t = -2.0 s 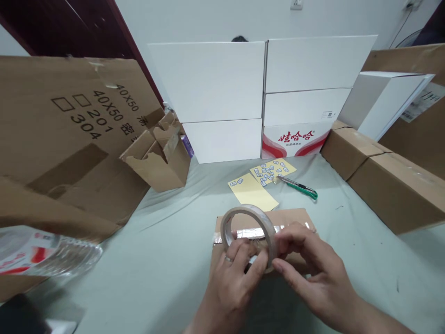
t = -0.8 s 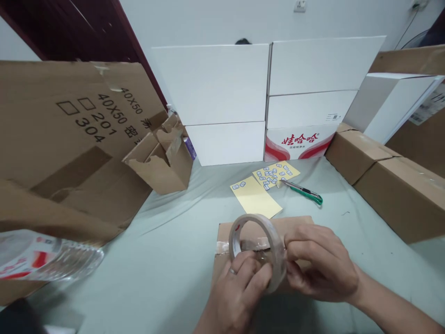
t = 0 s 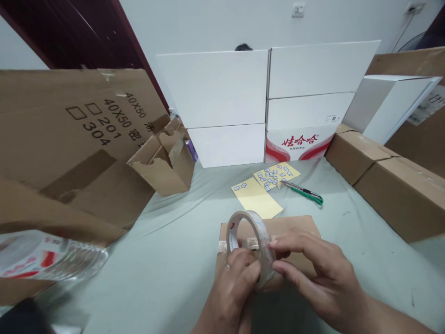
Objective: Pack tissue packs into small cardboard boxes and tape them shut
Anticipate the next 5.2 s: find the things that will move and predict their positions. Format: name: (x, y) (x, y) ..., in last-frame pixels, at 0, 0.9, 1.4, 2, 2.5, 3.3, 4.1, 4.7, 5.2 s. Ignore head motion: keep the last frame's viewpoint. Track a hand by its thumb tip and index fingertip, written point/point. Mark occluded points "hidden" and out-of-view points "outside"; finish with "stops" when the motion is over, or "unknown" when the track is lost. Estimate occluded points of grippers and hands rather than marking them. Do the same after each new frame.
roll of clear tape: (249, 249) (256, 252) (253, 250) (268, 257) (243, 261) (253, 249) (234, 257) (242, 258) (243, 254)
left hand: (253, 283)/(275, 262) (255, 288)/(279, 264) (251, 283)/(274, 274) (252, 284)/(267, 269) (240, 269)/(244, 254) (245, 243)/(253, 225) (232, 260)/(229, 252) (238, 255)/(235, 258) (240, 249)/(239, 252)
right hand: (278, 262)/(272, 252) (290, 257)/(284, 269) (288, 262)/(277, 240) (291, 239)/(290, 251) (287, 232)/(290, 242) (286, 236)/(289, 243) (285, 235)/(288, 242) (287, 235)/(286, 238) (288, 306)/(262, 247)

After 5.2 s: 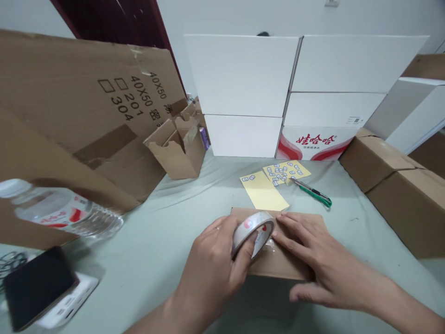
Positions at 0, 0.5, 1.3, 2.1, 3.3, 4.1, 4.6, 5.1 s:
roll of clear tape: (253, 236) (247, 233) (237, 238) (236, 242) (199, 225) (229, 203) stops
small taped cardboard box: (277, 243) (277, 243) (277, 243) (277, 243) (277, 243) (271, 243) (269, 239) (272, 261)
green utility knife: (312, 193) (312, 193) (312, 193) (328, 256) hidden (299, 200) stops
left hand: (252, 230)/(249, 234) (238, 234)/(240, 237) (224, 247)/(228, 236) (220, 260)/(218, 246) (176, 229)/(193, 228) (226, 198)/(225, 193) (232, 265)/(246, 232) (261, 313)/(246, 223)
right hand: (288, 292)/(269, 234) (295, 279)/(262, 240) (318, 202)/(316, 193) (336, 271)/(330, 247) unknown

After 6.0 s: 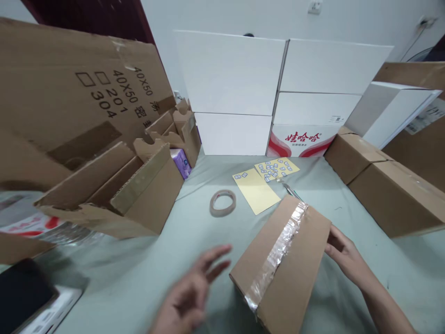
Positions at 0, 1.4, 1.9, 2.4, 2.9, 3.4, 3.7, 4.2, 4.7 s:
small taped cardboard box: (282, 263) (289, 260) (289, 260) (289, 260) (289, 260) (289, 260) (289, 260) (289, 260) (306, 262)
small blue-edged label sticker: (245, 174) (245, 174) (251, 173) (265, 175) (267, 174) (270, 174) (271, 173) (351, 207) outside
left hand: (213, 286)/(210, 295) (247, 176)/(245, 175) (250, 175)/(250, 174) (246, 175)/(244, 172) (240, 176)/(237, 172) (251, 176)/(248, 173) (259, 175)/(258, 182) (237, 241)/(257, 212) outside/(269, 297)
right hand: (320, 240)/(312, 220) (336, 210)/(323, 200) (255, 171)/(249, 171) (260, 164)/(260, 168) (282, 178)/(282, 181) (260, 195)/(257, 191) (273, 174)/(270, 175) (346, 219)/(348, 217) outside

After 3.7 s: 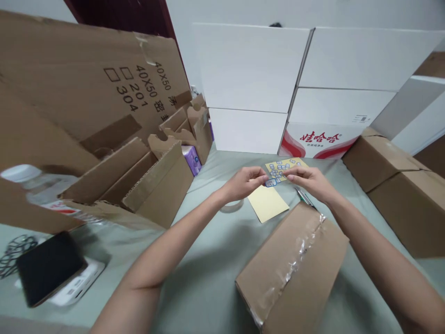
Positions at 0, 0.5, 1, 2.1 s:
small taped cardboard box: (293, 269) (293, 269) (312, 274) (312, 261)
small blue-edged label sticker: (282, 176) (370, 225) outside outside
left hand: (268, 178)/(267, 185) (242, 243)/(264, 217) outside/(270, 308) outside
right hand: (283, 178)/(280, 179) (363, 238)/(366, 236) outside outside

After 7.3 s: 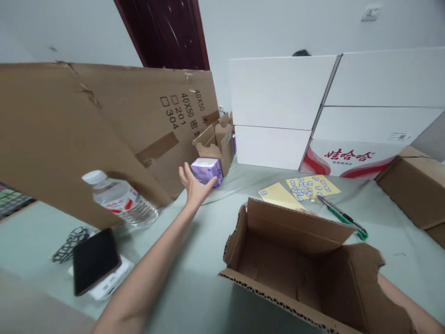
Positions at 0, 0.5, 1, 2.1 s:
small open cardboard box with notched flaps: (299, 269) (299, 269) (299, 269) (323, 264)
purple tissue pack: (207, 172) (203, 171) (255, 181) (302, 266)
left hand: (215, 179)/(187, 163) (214, 173)/(183, 163) (258, 174)/(250, 158) (239, 323)/(245, 254)
right hand: (308, 219)/(307, 211) (301, 218)/(300, 204) (344, 189)/(335, 172) (371, 326)/(371, 291)

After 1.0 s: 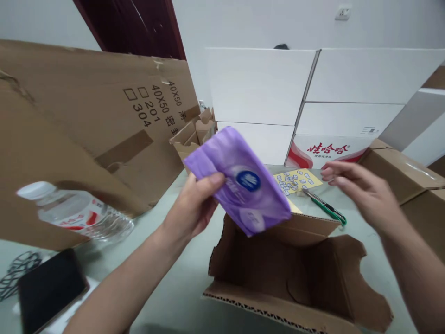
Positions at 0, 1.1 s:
small open cardboard box with notched flaps: (292, 269) (310, 254)
purple tissue pack: (240, 183) (292, 264)
left hand: (241, 177)/(234, 158) outside/(234, 258)
right hand: (327, 183)/(318, 167) (353, 305)/(351, 273)

